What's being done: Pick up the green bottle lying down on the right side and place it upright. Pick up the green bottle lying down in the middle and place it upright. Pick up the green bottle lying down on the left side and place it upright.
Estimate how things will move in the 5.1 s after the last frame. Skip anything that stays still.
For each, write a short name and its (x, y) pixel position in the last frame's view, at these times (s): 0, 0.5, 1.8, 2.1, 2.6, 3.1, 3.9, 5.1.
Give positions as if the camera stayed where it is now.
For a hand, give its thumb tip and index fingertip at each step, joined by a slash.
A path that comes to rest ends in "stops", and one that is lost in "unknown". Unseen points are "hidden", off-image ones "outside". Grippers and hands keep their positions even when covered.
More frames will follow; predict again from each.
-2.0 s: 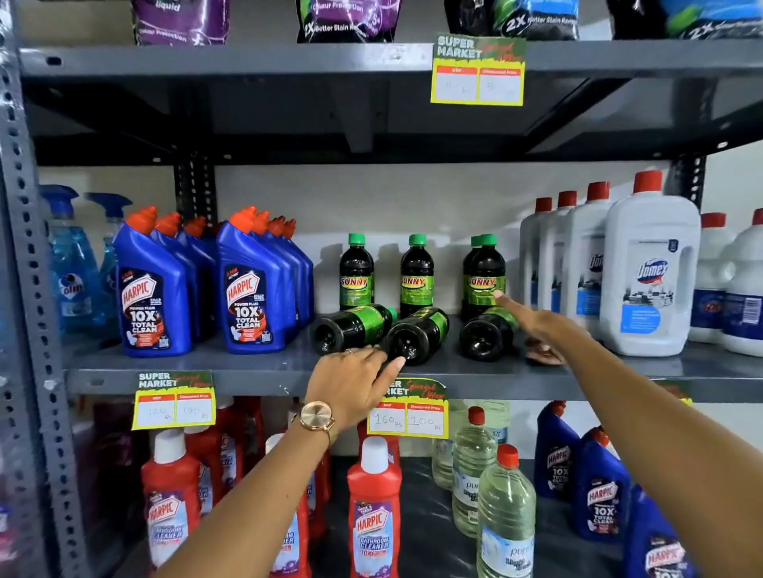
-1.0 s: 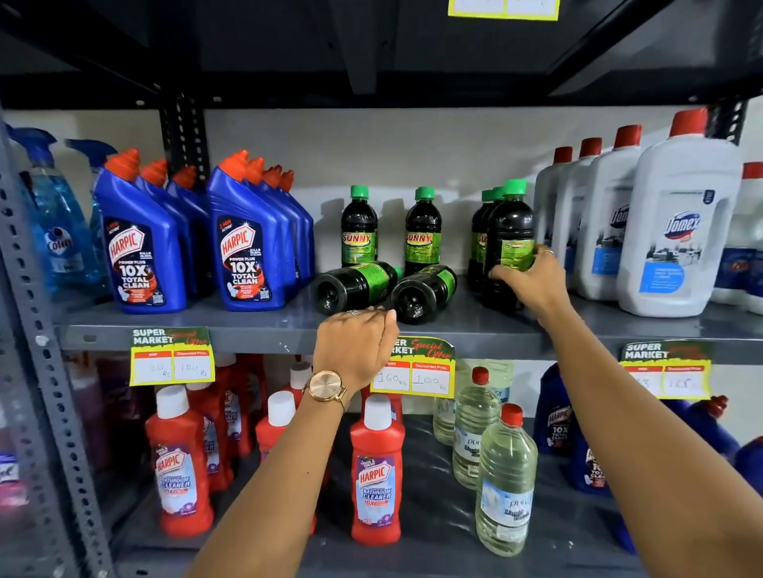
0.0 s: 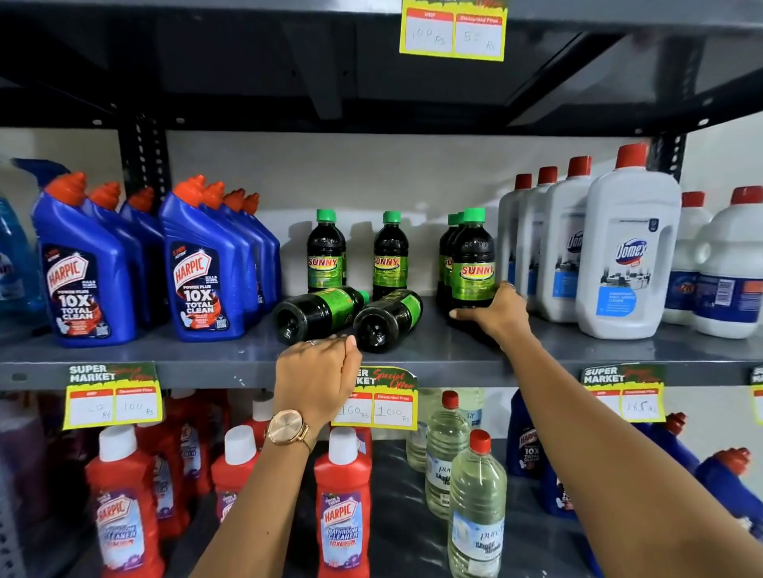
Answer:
dark Sunny bottle with green cap and label: (387, 319) (387, 319) (411, 272) (409, 272) (404, 272) stops
dark Sunny bottle with green cap and label: (320, 313) (320, 313) (320, 313) (320, 313) (320, 313) (320, 313) (316, 316) (313, 271)
left hand: (346, 338)/(340, 368) (351, 339)/(341, 370) (349, 339)/(343, 366) (348, 338)/(342, 365) (348, 338)/(343, 363) (349, 339)/(344, 364) (263, 343)/(258, 338) (259, 340)/(258, 351)
right hand: (449, 314)/(486, 298) (466, 259)/(484, 273) (396, 297)/(415, 288) (383, 306)/(403, 291) (387, 308)/(406, 296) (376, 314)/(415, 295) (305, 275)/(348, 315) (283, 299)/(327, 281)

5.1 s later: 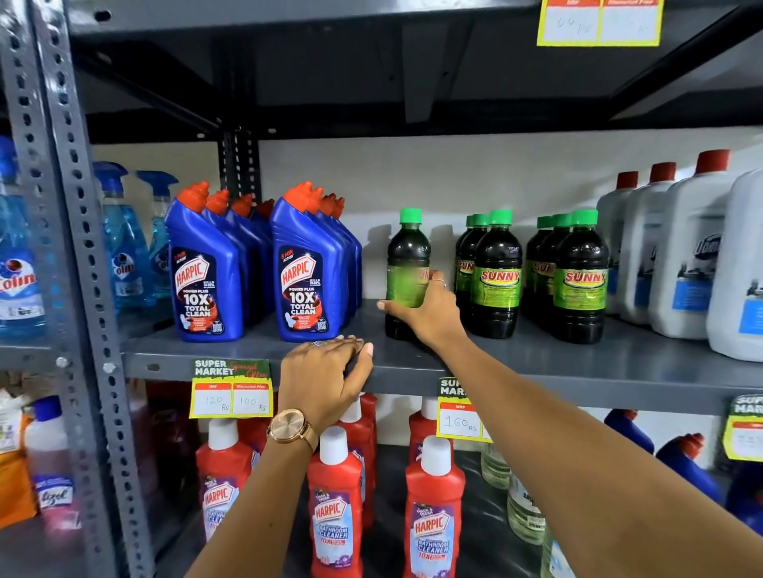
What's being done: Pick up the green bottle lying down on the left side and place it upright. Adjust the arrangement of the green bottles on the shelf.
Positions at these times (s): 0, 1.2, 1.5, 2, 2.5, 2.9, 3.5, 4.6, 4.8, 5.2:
dark Sunny bottle with green cap and label: (497, 277) (497, 277) (499, 277) (484, 275) stops
left hand: (365, 344)/(359, 354) (366, 334)/(349, 359) (435, 329)/(387, 296) (429, 330)/(395, 306) (427, 329)/(395, 306) (427, 330)/(394, 306) (425, 329)/(393, 305) (423, 327)/(389, 304) (422, 328)/(388, 305) (427, 327)/(377, 293)
right hand: (378, 303)/(418, 285) (390, 317)/(416, 306) (475, 336)/(504, 333) (460, 324)/(498, 310) (464, 323)/(501, 309) (460, 330)/(497, 308) stops

